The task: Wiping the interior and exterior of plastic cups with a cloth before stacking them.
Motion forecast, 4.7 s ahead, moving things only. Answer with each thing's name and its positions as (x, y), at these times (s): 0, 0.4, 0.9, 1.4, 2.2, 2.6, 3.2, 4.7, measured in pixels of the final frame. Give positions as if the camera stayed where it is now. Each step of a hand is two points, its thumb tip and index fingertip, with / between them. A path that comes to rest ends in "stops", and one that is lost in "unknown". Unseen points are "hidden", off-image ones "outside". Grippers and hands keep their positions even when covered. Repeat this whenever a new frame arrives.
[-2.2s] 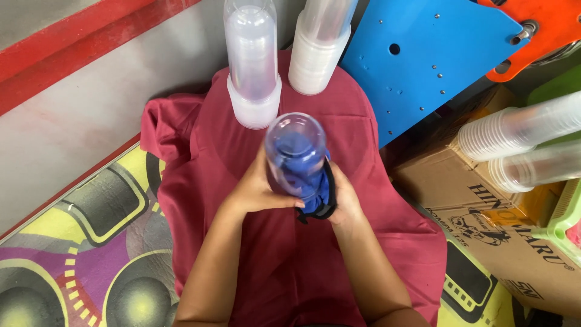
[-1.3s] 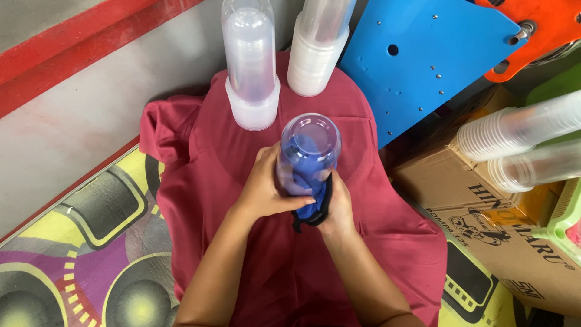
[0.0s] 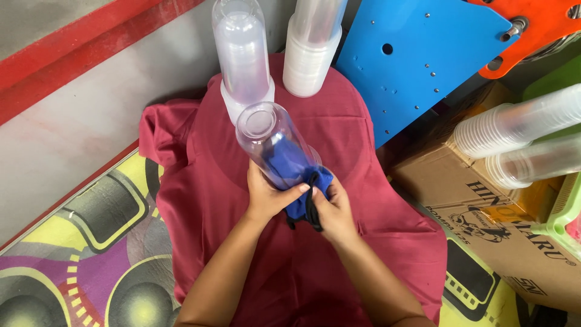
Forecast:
clear plastic cup: (272, 145) (298, 140) (300, 152) (301, 163) (307, 151) (370, 75) (364, 87) (350, 107)
blue cloth with black trim: (300, 182) (387, 154) (313, 126) (322, 119) (330, 142) (331, 151) (327, 153) (322, 146)
left hand: (309, 184)/(273, 142) (309, 186)/(283, 132) (310, 194)/(299, 142) (310, 195)/(296, 143) (318, 165)/(299, 122) (363, 121)/(337, 72) (355, 125)/(333, 76) (275, 84)/(209, 60)
right hand: (310, 189)/(311, 173) (372, 178)/(417, 149) (297, 174)/(313, 138) (322, 131)/(332, 106) (314, 164)/(320, 156) (316, 163)/(314, 145) (316, 163)/(312, 152) (315, 164)/(312, 148)

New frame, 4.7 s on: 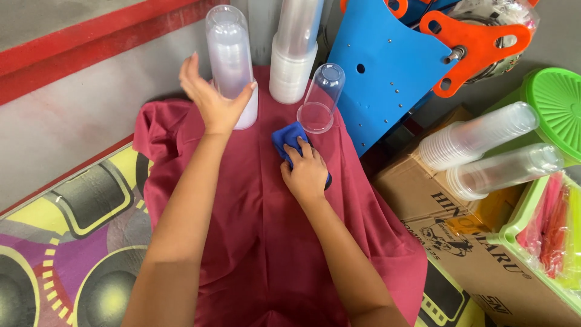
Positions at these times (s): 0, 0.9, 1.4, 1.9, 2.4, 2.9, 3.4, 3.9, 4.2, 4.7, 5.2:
clear plastic cup: (230, 51) (222, 56) (234, 52) (252, 46) (289, 110) (273, 142) (266, 152) (269, 131) (268, 135) (267, 141) (267, 147)
blue cloth with black trim: (295, 145) (257, 78) (283, 76) (322, 74) (339, 132) (301, 113) (268, 119) (335, 125) (308, 125) (301, 131) (297, 127)
left hand: (254, 84)/(198, 58) (253, 108)/(208, 74) (255, 113)/(221, 75) (250, 115)/(205, 69) (255, 147)/(230, 86) (281, 168)/(270, 125) (279, 169)/(272, 135) (267, 154)/(247, 123) (310, 154)/(309, 112) (287, 96)/(279, 74) (293, 152)/(265, 106)
right hand: (288, 161)/(286, 146) (204, 43)/(229, 9) unknown

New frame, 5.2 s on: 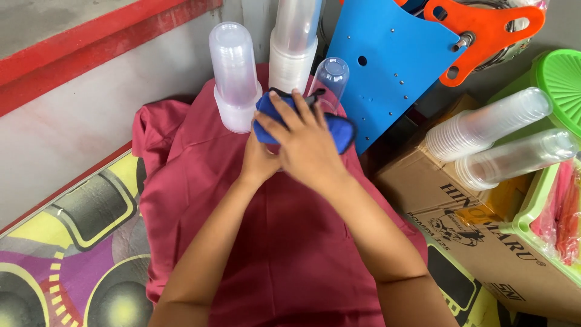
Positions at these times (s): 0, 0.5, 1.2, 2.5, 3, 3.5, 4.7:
clear plastic cup: (272, 148) (279, 142) (279, 135) (274, 140) (280, 139) (282, 141) (271, 125)
blue cloth with black trim: (304, 125) (293, 133) (296, 136) (284, 126) (299, 139) (295, 115) (288, 152)
left hand: (299, 152)/(269, 105) (296, 153)/(272, 109) (298, 150)/(270, 108) (303, 152)/(276, 108) (298, 152)/(274, 107) (305, 151)/(277, 106) (280, 134)/(266, 114)
right hand: (284, 145)/(257, 115) (265, 112)/(262, 92) (284, 96)/(276, 91) (283, 119)/(280, 111) (282, 103)/(277, 99) (288, 108)/(288, 106) (286, 147)/(294, 129)

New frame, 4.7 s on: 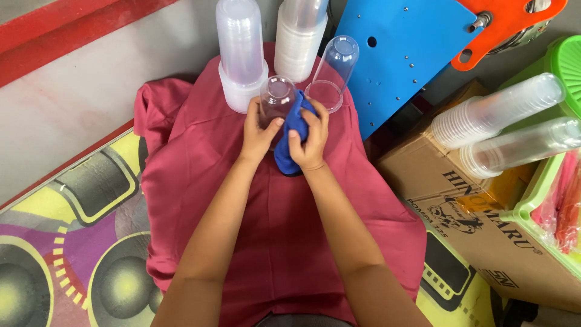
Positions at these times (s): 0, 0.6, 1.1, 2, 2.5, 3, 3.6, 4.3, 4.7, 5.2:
clear plastic cup: (276, 107) (280, 110) (278, 111) (280, 107) (271, 109) hidden hidden (276, 113) (280, 114) (264, 121)
blue cloth with black trim: (292, 134) (297, 132) (297, 135) (298, 135) (293, 116) (295, 102) (278, 97) (294, 129) (294, 153) (288, 142)
left hand: (285, 117)/(271, 96) (292, 127)/(270, 93) (293, 121)/(274, 101) (298, 129)/(269, 98) (291, 130)/(265, 103) (294, 129)/(269, 96) (298, 134)/(272, 99) (291, 133)/(268, 99) (288, 135)/(273, 101) (286, 142)/(262, 100)
right hand: (291, 129)/(300, 111) (307, 104)/(305, 91) (306, 104)/(303, 91) (306, 107)/(304, 93) (290, 112)/(296, 91) (247, 111)/(252, 100) (261, 109)/(261, 87) (304, 85)/(295, 75) (304, 104)/(293, 101) (296, 110)/(289, 98)

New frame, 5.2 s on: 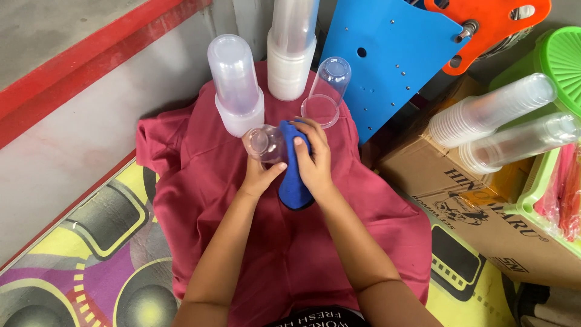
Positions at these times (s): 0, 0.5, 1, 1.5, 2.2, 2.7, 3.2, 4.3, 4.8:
clear plastic cup: (267, 145) (265, 145) (274, 155) (287, 162) (281, 159) (276, 156) (268, 157) (268, 138) (276, 143)
blue cloth with black trim: (294, 168) (283, 177) (292, 167) (311, 176) (294, 183) (298, 169) (293, 183) (295, 166) (297, 169)
left hand: (291, 163)/(263, 125) (268, 163)/(256, 126) (265, 158)/(275, 129) (284, 164)/(279, 146) (290, 194)/(271, 144) (293, 192)/(281, 137) (266, 166)/(250, 139) (268, 151)/(250, 127) (276, 156)/(251, 127)
right hand: (299, 137)/(291, 125) (286, 159)/(292, 132) (290, 151)/(296, 122) (307, 144)/(299, 133) (307, 154)/(302, 140) (306, 158)/(303, 131) (296, 160)/(297, 138) (301, 140)/(298, 123) (301, 140)/(298, 124)

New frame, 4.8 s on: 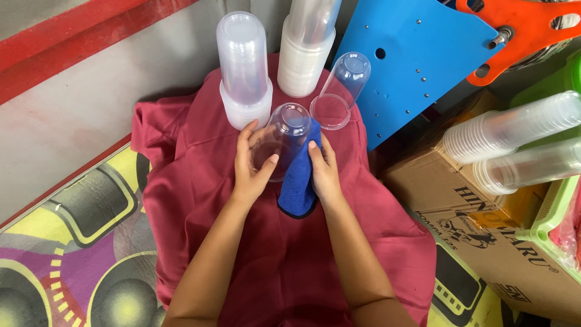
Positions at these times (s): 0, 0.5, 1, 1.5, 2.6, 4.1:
clear plastic cup: (281, 141) (281, 143) (285, 143) (289, 143) (287, 142) (291, 149)
left hand: (279, 155)/(256, 120) (299, 177)/(273, 131) (297, 176)/(268, 131) (302, 175)/(273, 130) (298, 169)/(268, 130) (301, 180)/(269, 132)
right hand: (309, 140)/(306, 123) (303, 157)/(313, 125) (312, 148)/(313, 124) (314, 146)/(315, 124) stops

